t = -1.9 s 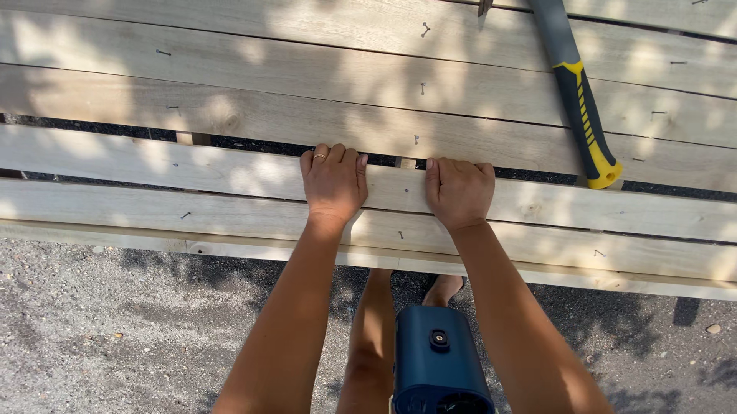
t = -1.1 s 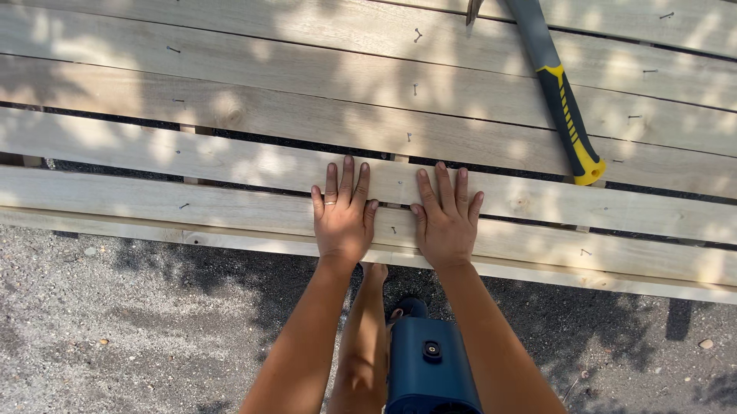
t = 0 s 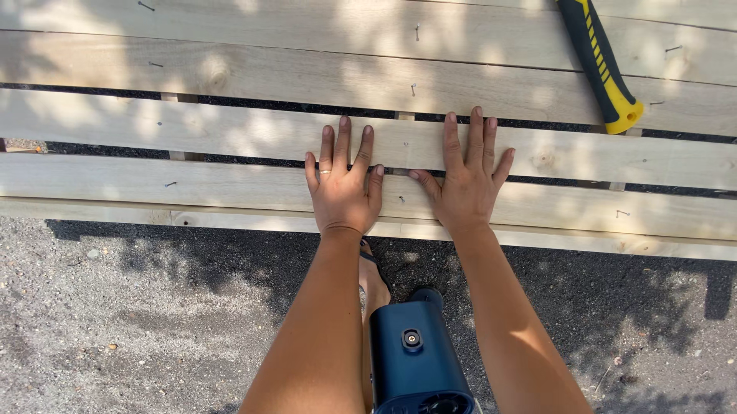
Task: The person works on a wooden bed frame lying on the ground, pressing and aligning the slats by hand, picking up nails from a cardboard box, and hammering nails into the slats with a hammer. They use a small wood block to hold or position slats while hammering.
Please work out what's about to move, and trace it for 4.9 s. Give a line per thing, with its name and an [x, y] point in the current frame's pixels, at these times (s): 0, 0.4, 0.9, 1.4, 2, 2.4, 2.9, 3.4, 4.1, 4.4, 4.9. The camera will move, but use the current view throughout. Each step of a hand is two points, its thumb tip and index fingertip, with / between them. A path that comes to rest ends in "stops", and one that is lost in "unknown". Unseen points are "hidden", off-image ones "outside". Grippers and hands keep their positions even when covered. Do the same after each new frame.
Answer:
claw hammer with yellow and black handle: [576, 12] [576, 12] [576, 12] [576, 12] [552, 101] [466, 226] [465, 218] [461, 222] [447, 234] [460, 232] [454, 219]
right hand: [409, 175]/[445, 117] [413, 172]/[444, 117] [411, 173]/[441, 118] [541, 39]/outside [526, 115]/[517, 125] [450, 224]/[454, 237] [442, 217]/[458, 213] [442, 215]/[458, 216] [434, 233]/[449, 238] [442, 227]/[455, 234] [437, 207]/[449, 218]

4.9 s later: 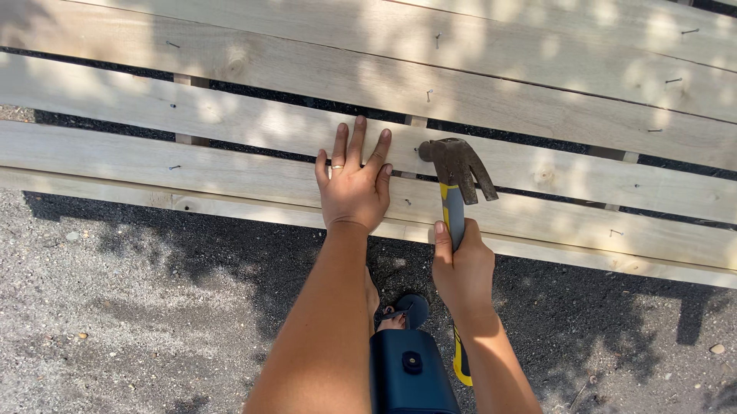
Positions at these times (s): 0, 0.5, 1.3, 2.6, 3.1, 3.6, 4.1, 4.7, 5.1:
claw hammer with yellow and black handle: [455, 233] [479, 225] [441, 230] [448, 221] [448, 211] [465, 221] [467, 237] [449, 245] [549, 163]
right hand: [438, 220]/[449, 231] [460, 217]/[471, 227] [427, 219]/[439, 226] [436, 215]/[446, 228] [435, 208]/[449, 218] [453, 211]/[464, 225] [454, 226]/[463, 241] [432, 239]/[439, 260] [530, 156]/[543, 159]

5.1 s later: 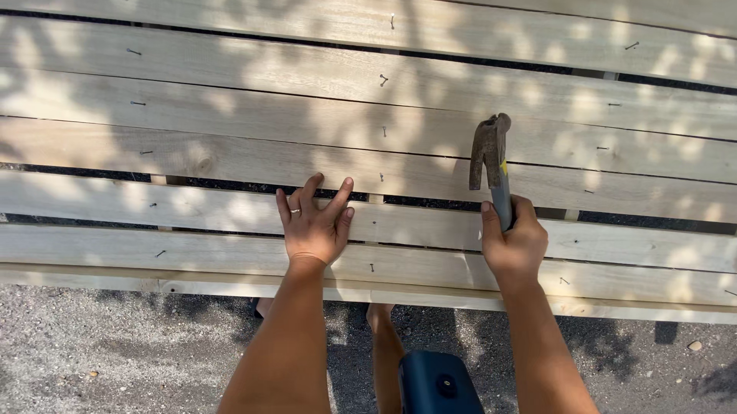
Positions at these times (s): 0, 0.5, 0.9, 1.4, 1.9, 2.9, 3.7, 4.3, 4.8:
claw hammer with yellow and black handle: [503, 213] [548, 157] [566, 110] [561, 106] stops
left hand: [350, 210]/[351, 184] [352, 205]/[351, 179] [353, 199]/[338, 170] [344, 162]/[337, 134] [350, 183]/[338, 146] [319, 170]/[340, 148] [344, 151]/[350, 147] [351, 149]/[354, 144] [341, 163]/[352, 151]
right hand: [487, 204]/[501, 204] [529, 156]/[549, 146] [516, 115]/[534, 89] [422, 182]/[443, 147] [422, 189]/[438, 156] [450, 193]/[442, 153] [418, 178]/[437, 148] [430, 155]/[440, 154] [442, 163]/[439, 160]

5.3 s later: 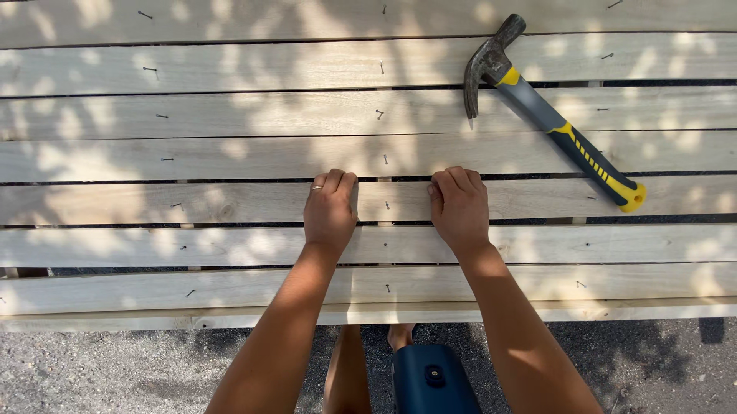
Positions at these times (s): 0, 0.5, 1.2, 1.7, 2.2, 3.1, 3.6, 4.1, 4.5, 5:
wedge-shaped wood block: hidden hidden outside outside outside outside [495, 63] [384, 172] [401, 199] [355, 175]
long pale wooden slat: [387, 202] [388, 199] [367, 182] [367, 182] [367, 182] [367, 182] [367, 182] [367, 182] [367, 182] [359, 190]
left hand: [342, 197]/[353, 181] [343, 192]/[355, 181] [334, 152]/[333, 135] [336, 77]/[339, 49] [469, 3]/outside [460, 14]/outside outside [391, 168]/[433, 182] [421, 184]/[457, 203] [352, 150]/[393, 177]
right hand: [432, 186]/[434, 183] [434, 186]/[436, 179] [378, 142]/[375, 126] [416, 63]/[420, 33] outside outside [492, 32]/[483, 39] [405, 218]/[410, 183] [447, 238]/[443, 201] [353, 201]/[362, 182]

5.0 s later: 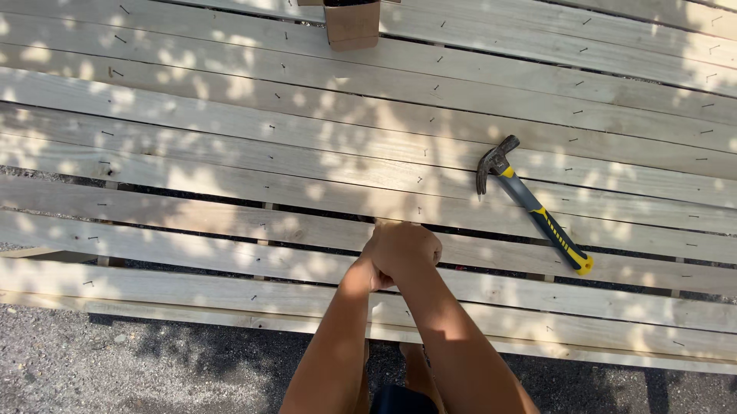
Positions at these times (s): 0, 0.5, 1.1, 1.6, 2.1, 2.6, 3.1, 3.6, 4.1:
claw hammer with yellow and black handle: [533, 207] [533, 207] [529, 213] [507, 259] [473, 281] [465, 299] [472, 312] [456, 315] [453, 316]
wedge-shaped wood block: [397, 233] [423, 235] [410, 222] [410, 215] [400, 222] [400, 229] [405, 233] [406, 243] [411, 230]
long pale wooden slat: [397, 244] [415, 254] stops
left hand: [386, 214]/[413, 237] [437, 252]/[421, 226] [421, 237]/[399, 228] [418, 230]/[406, 215] [411, 232]/[397, 222] [400, 233]/[394, 226] [395, 242]/[392, 224] [409, 257]/[389, 225] [414, 237]/[389, 222]
right hand: [391, 251]/[396, 238] [488, 200]/[495, 195] [499, 205]/[519, 191] [495, 262]/[482, 273] [464, 270]/[462, 288] [461, 285]/[449, 303] [463, 299]/[456, 311] [447, 300]/[442, 316] [444, 303]/[439, 310]

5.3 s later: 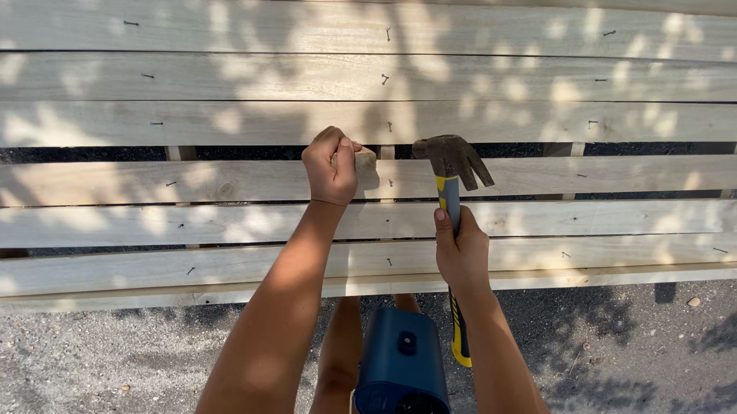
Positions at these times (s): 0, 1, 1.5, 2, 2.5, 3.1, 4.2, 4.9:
claw hammer with yellow and black handle: [451, 225] [439, 128] [459, 140] [472, 231] [451, 256] [437, 242] [411, 212] [419, 222]
wedge-shaped wood block: [355, 153] [341, 155] [342, 149] [341, 148] [342, 140] [344, 141] [348, 137] [352, 141]
left hand: [349, 138]/[353, 151] [321, 124]/[322, 144] [319, 125]/[323, 143] [320, 126]/[322, 144] [320, 114]/[315, 133] [326, 116]/[323, 135] [331, 115]/[332, 131] [333, 118]/[332, 131]
right hand: [439, 210]/[442, 226] [410, 115]/[425, 139] [424, 131]/[434, 133] [460, 210]/[462, 217] [435, 239]/[436, 245] [422, 243]/[432, 238] [399, 202]/[408, 212] [407, 215]/[415, 221]

